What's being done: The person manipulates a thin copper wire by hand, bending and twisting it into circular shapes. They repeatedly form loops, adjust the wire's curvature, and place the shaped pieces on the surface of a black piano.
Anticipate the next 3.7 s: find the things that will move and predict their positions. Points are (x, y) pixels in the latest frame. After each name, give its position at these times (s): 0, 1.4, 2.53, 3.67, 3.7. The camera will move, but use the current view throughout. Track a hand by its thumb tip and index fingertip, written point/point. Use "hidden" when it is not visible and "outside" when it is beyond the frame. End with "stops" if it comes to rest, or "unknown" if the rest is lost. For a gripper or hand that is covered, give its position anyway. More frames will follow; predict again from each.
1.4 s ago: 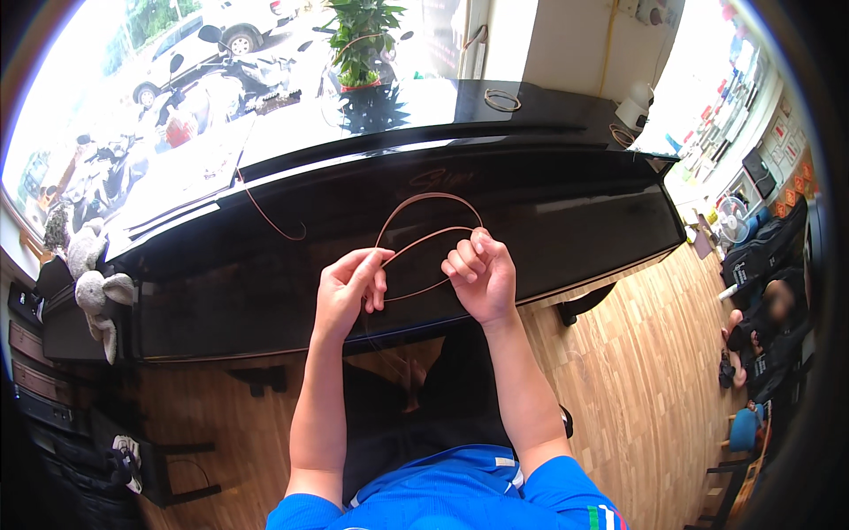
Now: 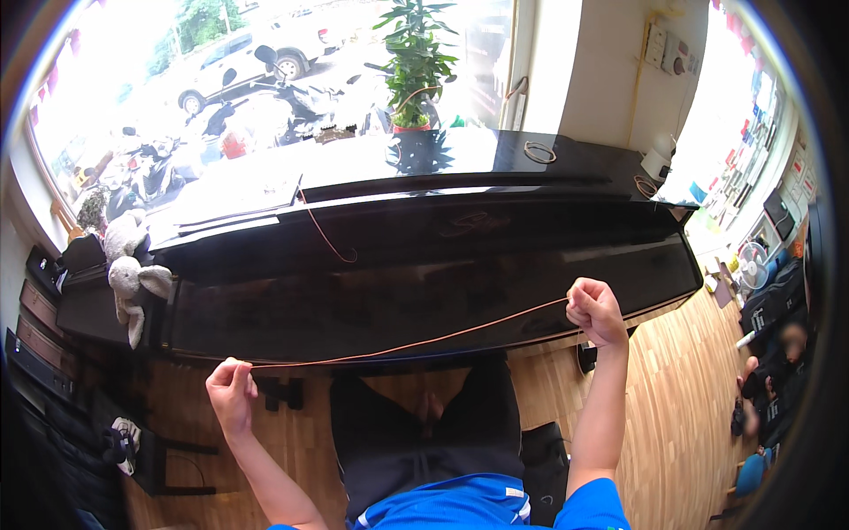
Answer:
long copper wire: (409, 346) (421, 326) (422, 312) (405, 351) (394, 345)
left hand: (245, 361)/(248, 369) (349, 325)/(356, 336) (242, 363)/(249, 382) (389, 384)/(420, 374) (373, 387)/(407, 381)
right hand: (577, 287)/(577, 305) (483, 325)/(488, 333) (585, 253)/(577, 267) (475, 265)/(474, 275) (488, 253)/(485, 266)

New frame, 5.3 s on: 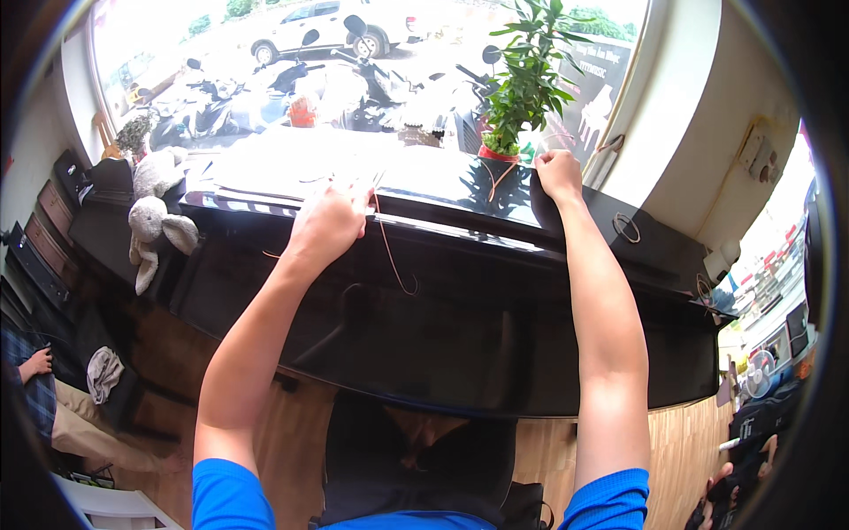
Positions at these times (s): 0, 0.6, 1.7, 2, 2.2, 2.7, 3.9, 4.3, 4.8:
long copper wire: (411, 172) (448, 170) (463, 180) (437, 180) (426, 180) (401, 196) (498, 228) (447, 238) (404, 212)
left hand: (368, 189)/(368, 197) (355, 189)/(354, 184) (382, 175)/(371, 178) (367, 173)/(358, 171) (361, 180)/(355, 181) (369, 188)/(361, 202) (457, 195)/(453, 178) (423, 195)/(416, 186) (372, 155)/(391, 149)
right hand: (539, 163)/(539, 165) (558, 156)/(559, 156) (544, 130)/(546, 121) (535, 138)/(533, 125) (534, 139)/(530, 125) (527, 144)/(534, 125) (515, 150)/(524, 134) stops

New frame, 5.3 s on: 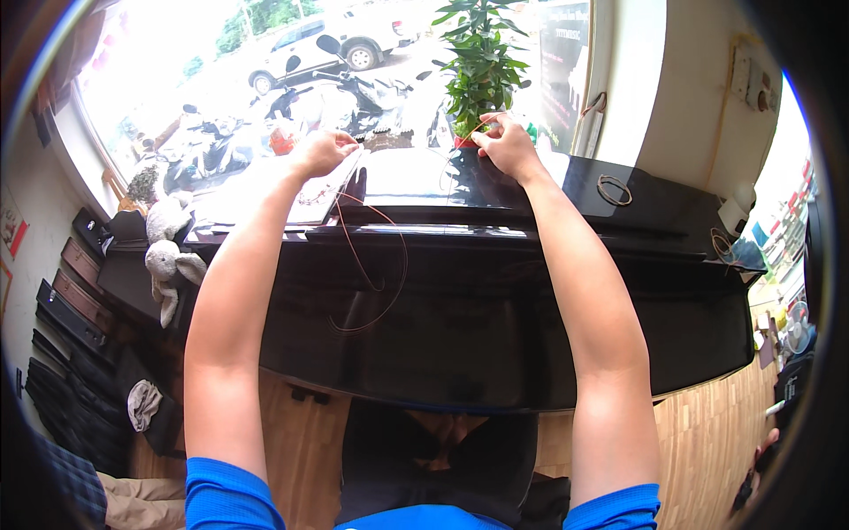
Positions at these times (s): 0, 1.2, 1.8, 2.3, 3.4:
long copper wire: (371, 208) (353, 217) (386, 242) stops
small coiled wire loop: hidden (290, 203) (284, 168) (362, 226) hidden
left hand: (354, 149)/(353, 148) (288, 191)/(286, 185) (267, 164)/(273, 162) (327, 224)/(331, 214) (269, 172)/(267, 173)
right hand: (472, 137)/(482, 121) (483, 136)/(490, 121) (510, 128)/(515, 114) (532, 166)/(530, 154) (747, 255)/(749, 252)

